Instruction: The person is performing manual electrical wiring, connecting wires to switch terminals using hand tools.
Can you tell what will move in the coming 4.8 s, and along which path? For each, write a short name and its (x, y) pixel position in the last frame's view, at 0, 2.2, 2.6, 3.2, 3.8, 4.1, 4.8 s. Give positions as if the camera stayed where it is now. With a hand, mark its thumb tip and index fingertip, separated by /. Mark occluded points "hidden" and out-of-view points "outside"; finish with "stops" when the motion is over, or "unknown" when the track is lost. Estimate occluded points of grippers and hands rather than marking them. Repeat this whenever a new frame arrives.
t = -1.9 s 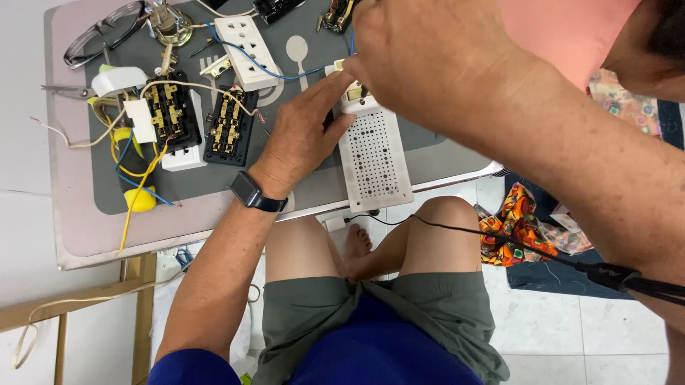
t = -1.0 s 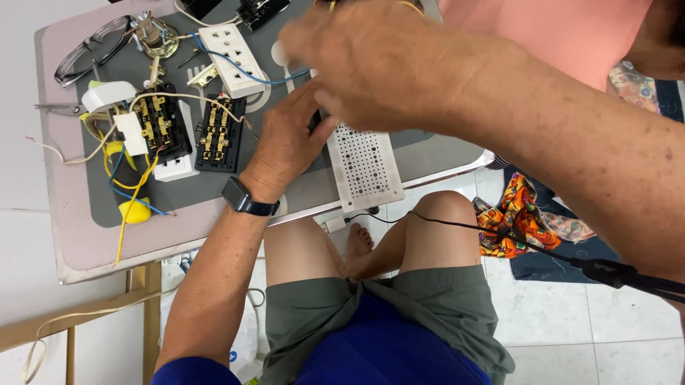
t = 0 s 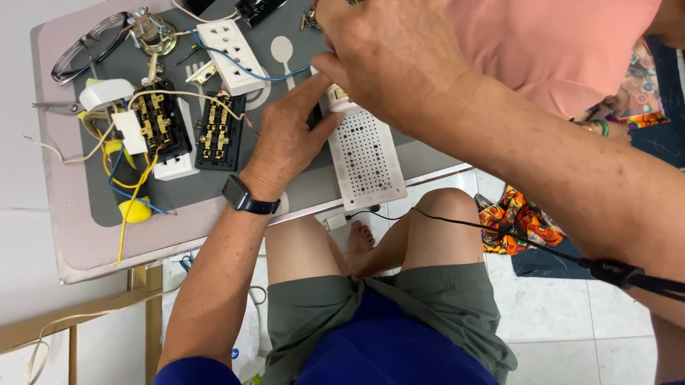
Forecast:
black screwdriver with blue cap: hidden (331, 57) (400, 33) (500, 48) (479, 53) stops
left hand: (338, 116)/(335, 71) (337, 117)/(336, 75) (342, 116)/(339, 67) (264, 180)/(276, 152) (260, 145)/(273, 147) (297, 120)/(313, 112) (345, 70)/(353, 68)
right hand: (332, 48)/(349, 29) (326, 65)/(355, 42) (480, 5)/(481, 37) (495, 82)/(513, 59) (493, 93)/(506, 67) (493, 92)/(507, 69) (493, 92)/(501, 75)

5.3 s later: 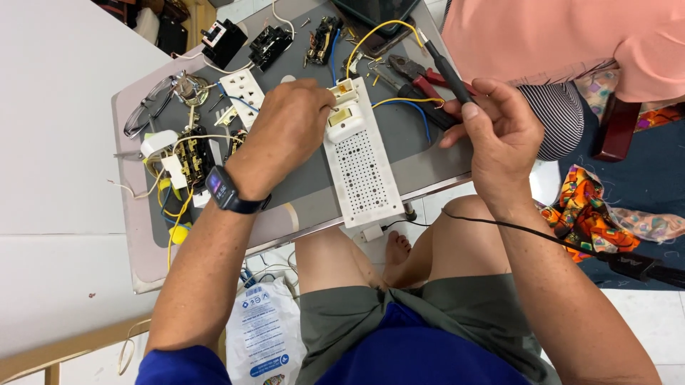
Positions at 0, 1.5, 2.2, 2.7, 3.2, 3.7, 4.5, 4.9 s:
black screwdriver with blue cap: (448, 75) (345, 88) (337, 90) (323, 95) (310, 87) (316, 92) (311, 81) (309, 75)
left hand: (319, 106)/(320, 122) (336, 142)/(330, 107) (335, 142)/(330, 106) (335, 142)/(331, 107) (334, 142)/(324, 104) stops
right hand: (469, 105)/(475, 89) (351, 60)/(334, 23) (340, 64)/(326, 48) (323, 70)/(316, 69) (310, 84)/(302, 68) (317, 78)/(317, 69) (303, 99)/(296, 80) (301, 80)/(323, 57)

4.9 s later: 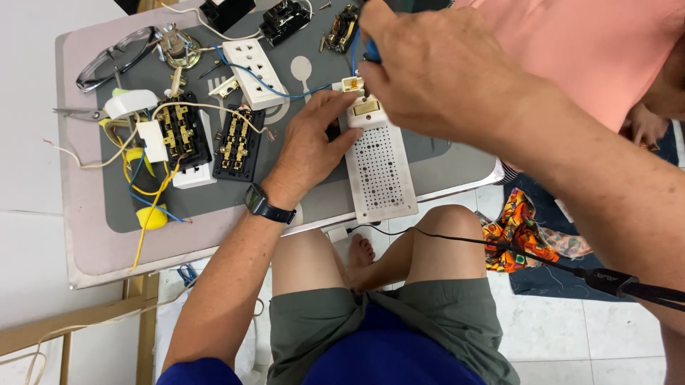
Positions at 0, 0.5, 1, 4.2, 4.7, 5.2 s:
black screwdriver with blue cap: (370, 56) (369, 82) (382, 72) (396, 61) (387, 61) (378, 59)
right hand: (362, 59)/(389, 40) (371, 41)/(399, 38) (388, 56)/(407, 48) (404, 34)/(424, 44) (434, 40)/(420, 26) (375, 27)/(397, 19)

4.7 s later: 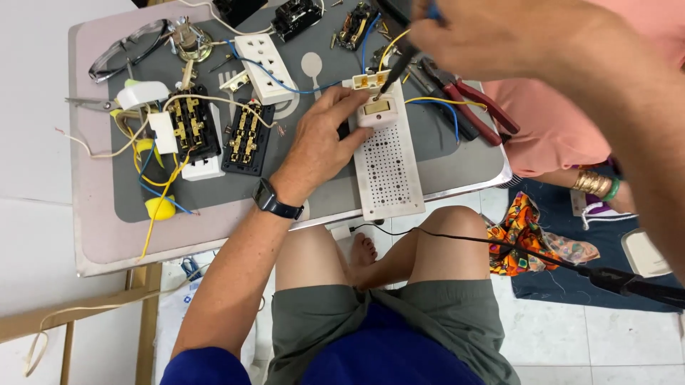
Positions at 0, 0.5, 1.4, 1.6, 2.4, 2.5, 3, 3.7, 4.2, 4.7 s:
black screwdriver with blue cap: (402, 60) (395, 57) (499, 115) (476, 105) (446, 87) (447, 87) (459, 71) (419, 75) (413, 76) (405, 76)
left hand: (370, 130)/(370, 93) (368, 128)/(369, 91) (383, 96)/(385, 96) (385, 88)/(367, 100) (387, 118)/(389, 92) (389, 124)/(389, 84) (384, 127)/(381, 95) (380, 130)/(369, 91) (378, 131)/(369, 90) (379, 129)/(374, 94)
right hand: (450, 40)/(437, 26) (393, 25)/(415, 18) (524, 128)/(525, 124) (483, 138)/(482, 119) (455, 107)/(458, 90) (462, 108)/(465, 97) (472, 41)/(483, 21) (436, 48)/(435, 30) (422, 53)/(420, 45) (418, 45)/(414, 39)

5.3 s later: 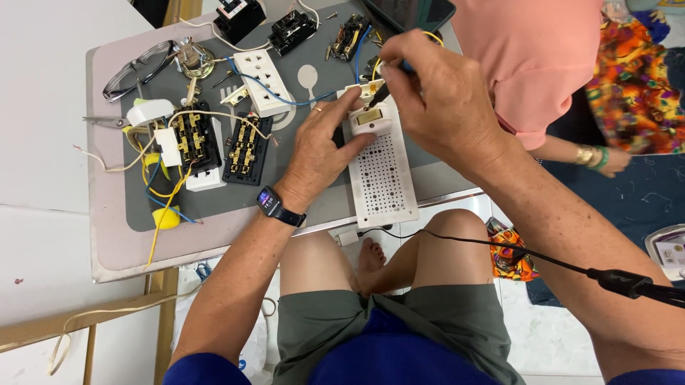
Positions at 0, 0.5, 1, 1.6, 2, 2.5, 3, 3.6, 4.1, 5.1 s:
black screwdriver with blue cap: (385, 89) (387, 87) (390, 86) (385, 72) (381, 78) (379, 80) (377, 79) (392, 70) (391, 86) (380, 75)
left hand: (371, 137)/(359, 90) (371, 135)/(367, 106) (373, 135)/(367, 106) (367, 137)/(359, 102) (367, 135)/(358, 111) (365, 135)/(359, 105) (365, 136)/(359, 107) (368, 137)/(356, 116) (367, 137)/(357, 117) (364, 135)/(354, 112)
right hand: (392, 64)/(386, 59) (396, 63)/(389, 57) (397, 62)/(391, 56) (365, 63)/(386, 54) (371, 49)/(405, 38) (406, 37)/(414, 43) (410, 48)/(403, 45) (417, 52)/(421, 51) (394, 66)/(411, 68) (390, 74)/(407, 58)

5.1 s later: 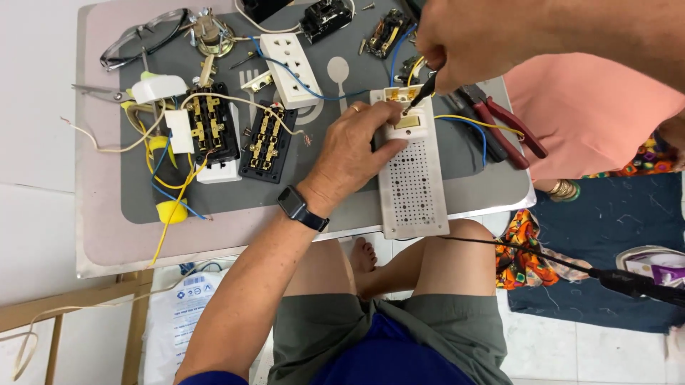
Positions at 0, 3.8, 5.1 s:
black screwdriver with blue cap: (430, 84) hidden (449, 67)
left hand: (400, 145)/(395, 120) (395, 139)/(397, 111) (405, 143)/(413, 106)

